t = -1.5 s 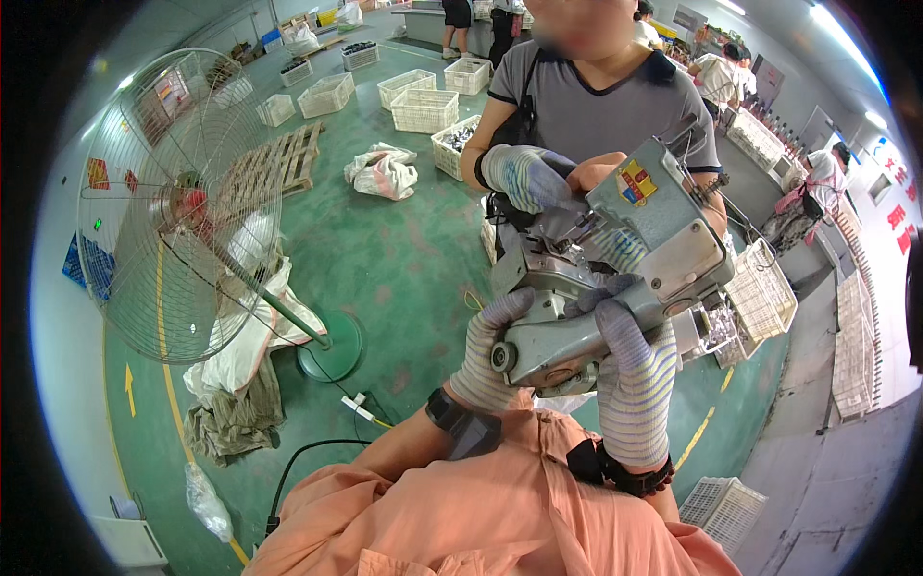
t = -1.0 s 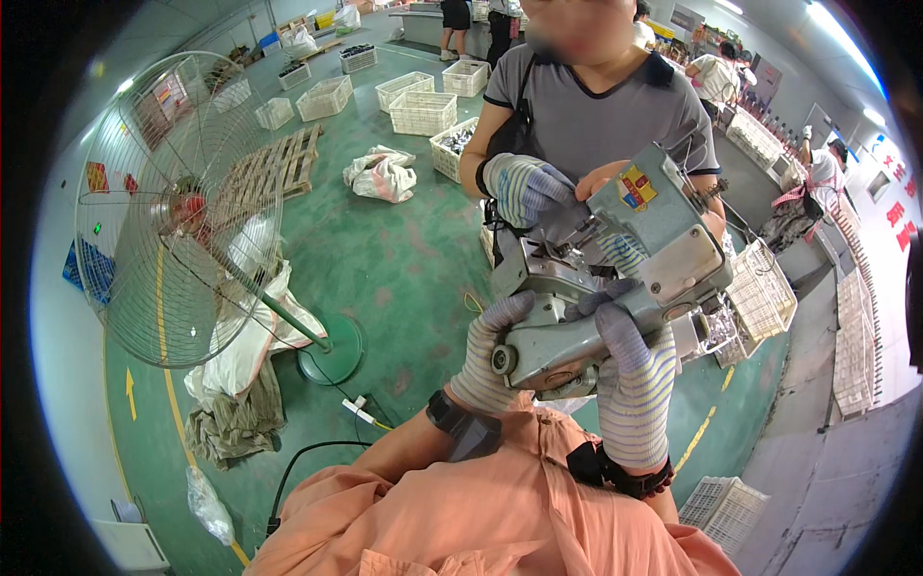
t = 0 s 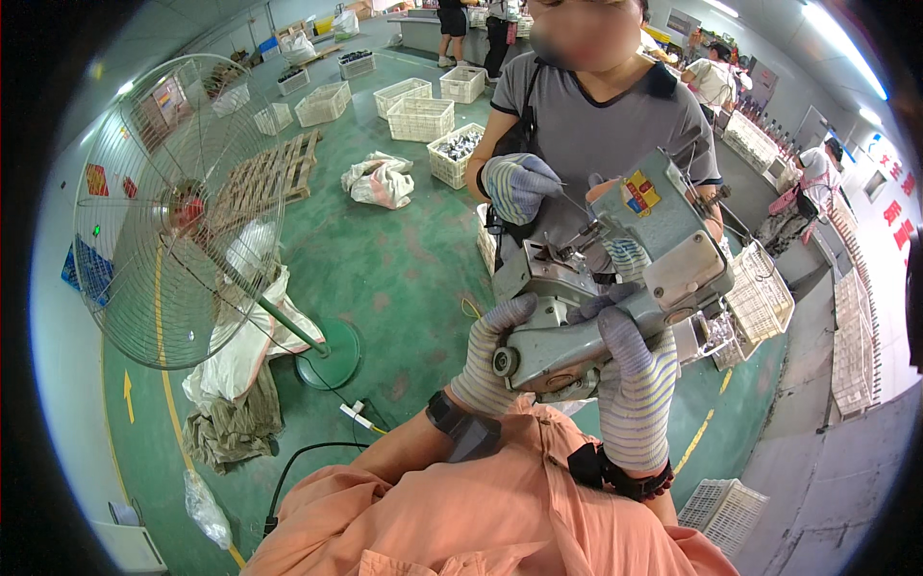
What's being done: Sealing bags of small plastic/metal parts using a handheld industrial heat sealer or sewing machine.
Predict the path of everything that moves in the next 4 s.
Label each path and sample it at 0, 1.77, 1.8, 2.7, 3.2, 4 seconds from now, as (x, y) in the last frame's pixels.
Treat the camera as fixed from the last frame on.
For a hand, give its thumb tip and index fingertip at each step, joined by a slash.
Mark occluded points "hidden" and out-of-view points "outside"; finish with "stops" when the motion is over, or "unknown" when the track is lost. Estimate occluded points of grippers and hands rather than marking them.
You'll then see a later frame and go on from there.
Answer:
grey handheld bag sewing machine: (620, 288) (625, 299) (625, 299) (635, 303) (639, 301) (646, 305)
right hand: (608, 320)/(614, 293) (604, 333)/(612, 303) (603, 335)/(611, 304) (623, 333)/(630, 307) (630, 332)/(634, 307) (637, 336)/(633, 307)

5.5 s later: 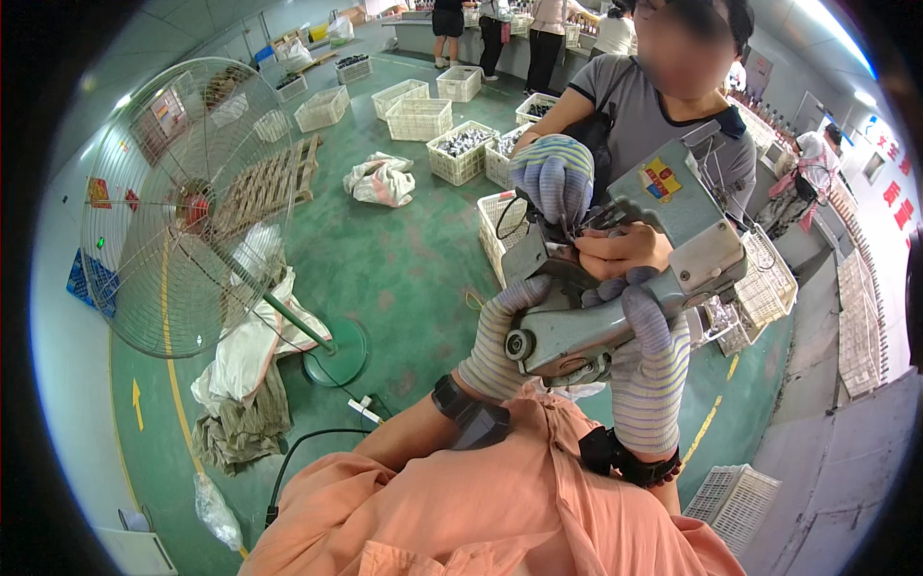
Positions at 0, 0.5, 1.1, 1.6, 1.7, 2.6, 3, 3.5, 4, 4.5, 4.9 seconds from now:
grey handheld bag sewing machine: (640, 275) (640, 277) (636, 280) (642, 287) (643, 289) (636, 288) (634, 287) (630, 284) (625, 278) (629, 282) (614, 274)
left hand: (538, 281)/(576, 274) (541, 284)/(578, 276) (538, 284)/(576, 279) (545, 293)/(575, 281) (548, 293)/(578, 284) (541, 292)/(571, 282) (539, 290)/(570, 284) (540, 288)/(572, 283) (535, 285)/(566, 277) (540, 287)/(570, 279) (526, 282)/(557, 276)
right hand: (630, 299)/(632, 275) (634, 299)/(631, 276) (628, 299)/(632, 274) (637, 305)/(634, 284) (637, 305)/(634, 284) (631, 306)/(629, 286) (625, 305)/(624, 284) (621, 299)/(625, 279) (619, 294)/(621, 277) (626, 292)/(621, 280) (604, 283)/(606, 272)

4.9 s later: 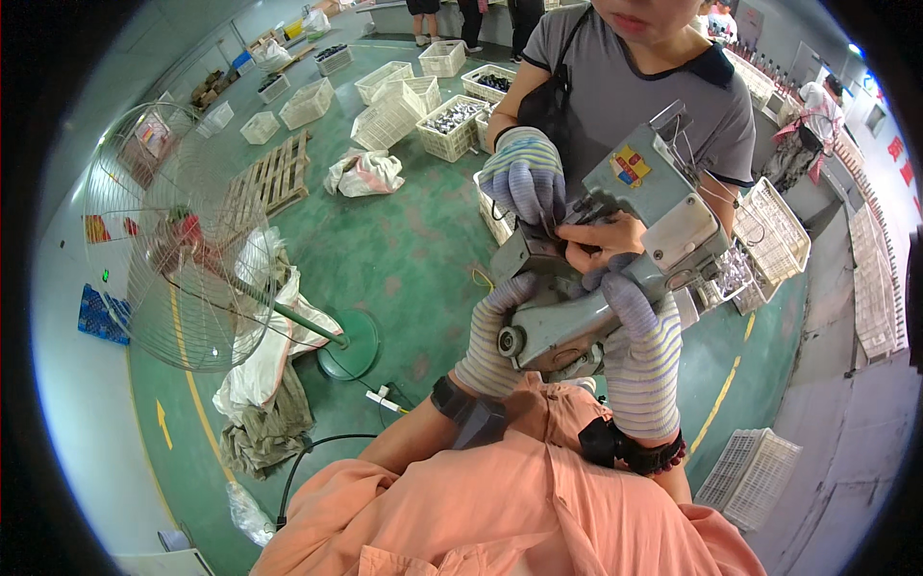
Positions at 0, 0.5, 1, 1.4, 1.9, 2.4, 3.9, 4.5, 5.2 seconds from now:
right hand: (611, 284)/(613, 267) (614, 283)/(616, 260) (607, 284)/(607, 260) (606, 287)/(606, 266) (617, 285)/(615, 265) (620, 280)/(615, 262) (620, 282)/(614, 262) (624, 283)/(616, 268) (633, 279)/(626, 262)

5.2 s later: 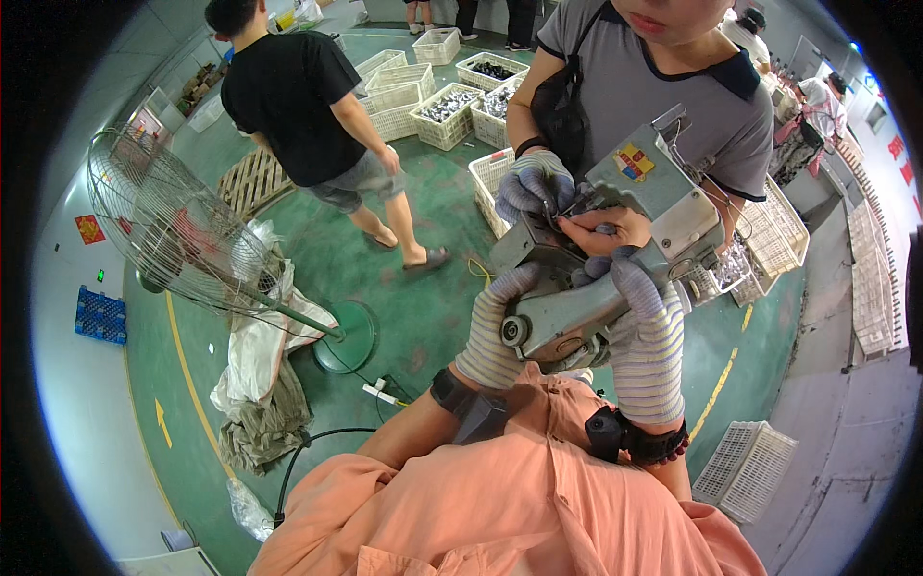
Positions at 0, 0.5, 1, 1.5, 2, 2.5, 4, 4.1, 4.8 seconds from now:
grey handheld bag sewing machine: (625, 258) (610, 258) (611, 273) (613, 278) (625, 287) (633, 301) (639, 291) stops
left hand: (527, 271)/(562, 261) (518, 271)/(551, 262) (515, 278)/(554, 269) (518, 281)/(552, 274) (526, 281)/(559, 277) (541, 288)/(570, 282) (549, 282)/(575, 273) (550, 282)/(576, 272) (538, 283)/(558, 278)
right hand: (627, 273)/(620, 255) (607, 270)/(605, 265) (697, 355)/(680, 380) (576, 379)/(581, 336) (583, 363)/(584, 338) (584, 370)/(588, 350) (576, 365)/(585, 341) stops

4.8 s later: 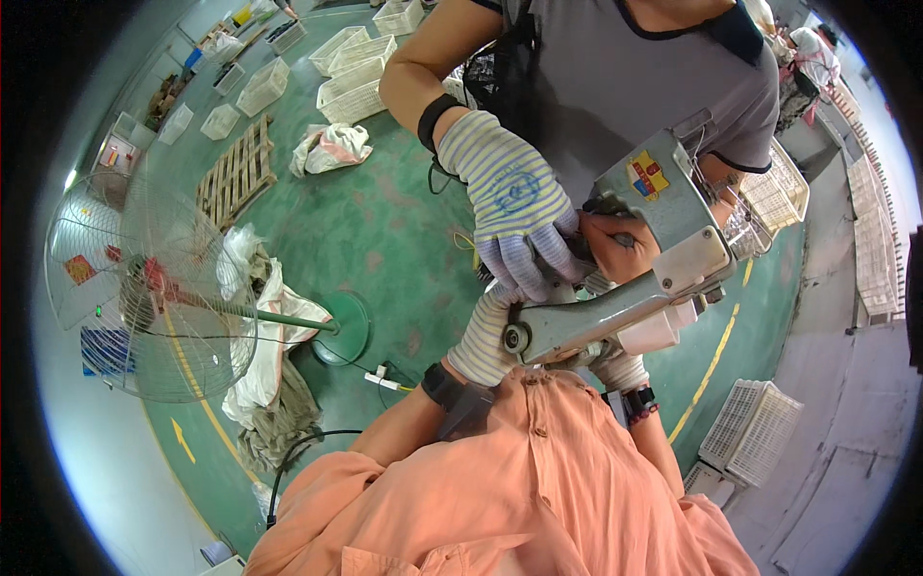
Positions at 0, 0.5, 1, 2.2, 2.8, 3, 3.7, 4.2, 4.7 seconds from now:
grey handheld bag sewing machine: (640, 274) (633, 274) (637, 278) (650, 287) (649, 294) (645, 295) (643, 299) (594, 294) (521, 300)
left hand: (526, 287)/(548, 275) (531, 284)/(548, 270) (540, 293)/(562, 279) (562, 320)/(538, 272) (447, 194)/(475, 198) (454, 197)/(476, 199) (371, 328)/(379, 329) (453, 251)/(468, 239) (462, 289)/(479, 279)
right hand: (578, 345)/(584, 318) (587, 342)/(588, 318) (665, 367)/(652, 370) (672, 312)/(655, 300) (696, 310)/(649, 314) (702, 312)/(654, 316) (633, 351)/(625, 304) (583, 364)/(571, 326) (551, 368)/(537, 326)

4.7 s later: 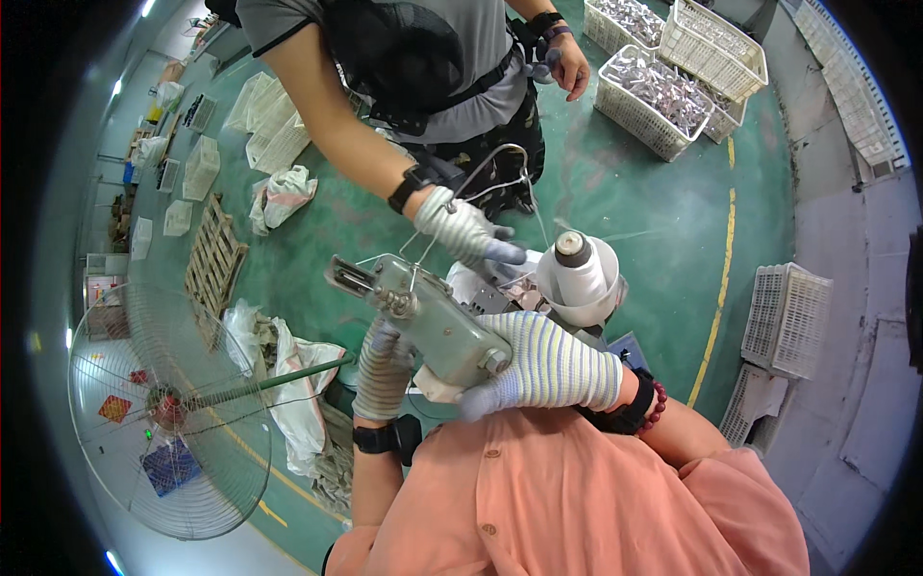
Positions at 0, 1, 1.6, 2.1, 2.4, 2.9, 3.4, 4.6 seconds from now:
grey handheld bag sewing machine: (444, 324) (521, 285) (545, 273) (577, 259) (608, 252) (599, 265) (588, 260) (555, 231)
left hand: (396, 325)/(416, 302) (450, 346)/(446, 315) (481, 305)/(480, 259) (538, 294)/(541, 292) (546, 274)/(561, 263) (569, 293)/(579, 285) (489, 262)/(493, 252) (522, 383)/(526, 379)
right hand: (460, 414)/(452, 359) (557, 327)/(544, 306) (578, 303)/(571, 302) (617, 307)/(611, 304) (625, 322)/(642, 306) (624, 310)/(630, 310) (633, 287)/(614, 297) (581, 232)/(572, 249)

